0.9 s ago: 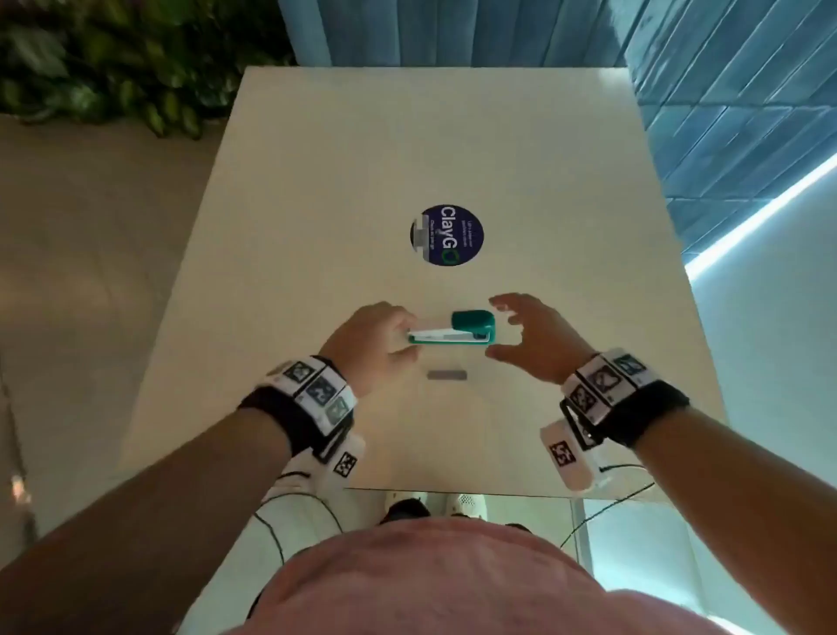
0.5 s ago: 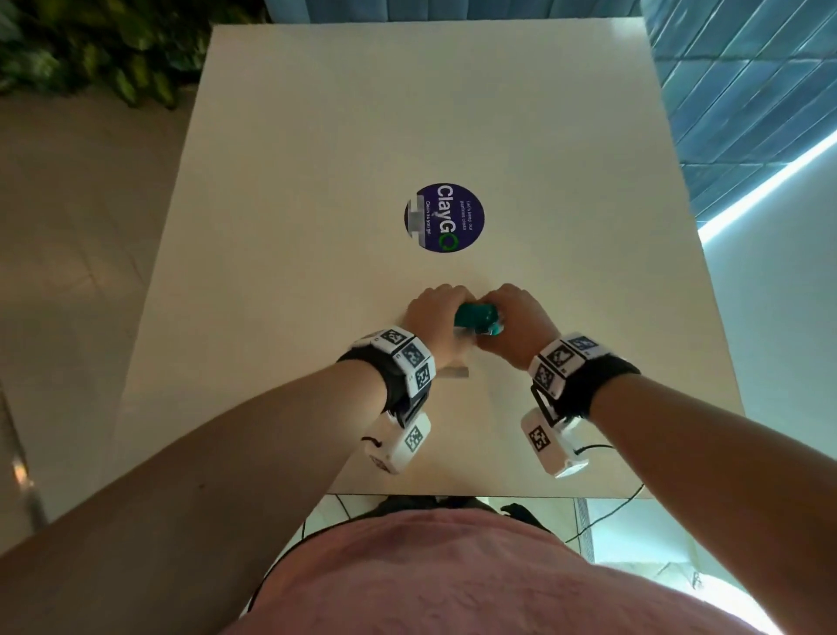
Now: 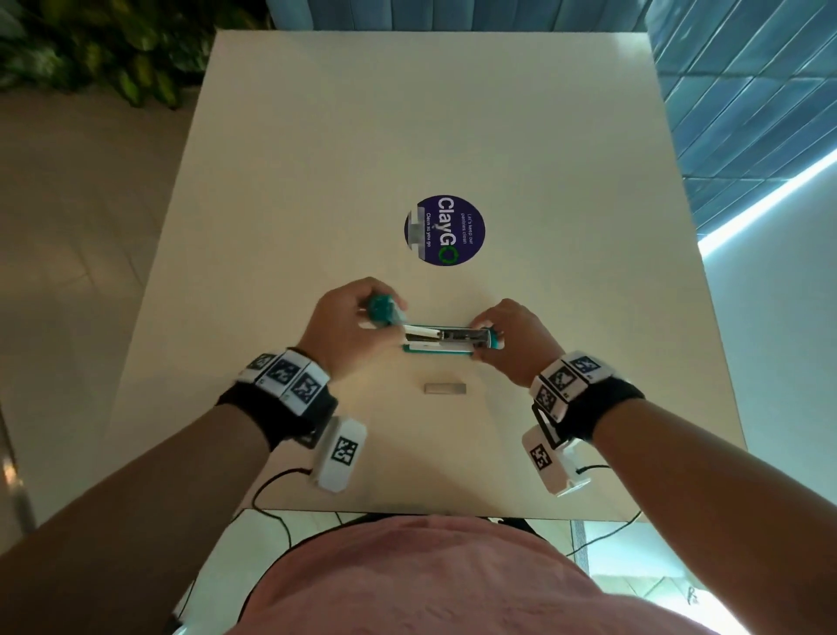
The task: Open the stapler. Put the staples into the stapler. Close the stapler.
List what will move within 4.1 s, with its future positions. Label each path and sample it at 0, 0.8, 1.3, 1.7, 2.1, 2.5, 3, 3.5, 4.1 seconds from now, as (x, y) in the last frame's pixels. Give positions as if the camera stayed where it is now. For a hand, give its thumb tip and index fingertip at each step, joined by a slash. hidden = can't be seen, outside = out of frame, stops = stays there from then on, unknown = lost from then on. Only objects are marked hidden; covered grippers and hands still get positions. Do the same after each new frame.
teal and white stapler: (447, 338) (427, 339) (432, 340) (434, 341) (435, 341) (441, 341) (442, 339) (465, 341) (442, 339)
silver strip of staples: (445, 388) (445, 388) (461, 356) (463, 334) (460, 336) (460, 336) (460, 336) hidden hidden
left hand: (397, 334)/(401, 312) (428, 353)/(433, 325) (429, 348)/(433, 326) (428, 350)/(433, 327) (427, 350)/(433, 326) (394, 355)/(396, 325) (403, 331)/(403, 298) (454, 357)/(479, 308) (428, 346)/(434, 323)
right hand: (473, 355)/(472, 332) (448, 380)/(443, 354) (454, 365)/(451, 357) (459, 341)/(456, 333) (460, 349)/(450, 320) (467, 356)/(465, 330) (467, 353)/(463, 330) (469, 356)/(476, 330) (508, 431)/(504, 401)

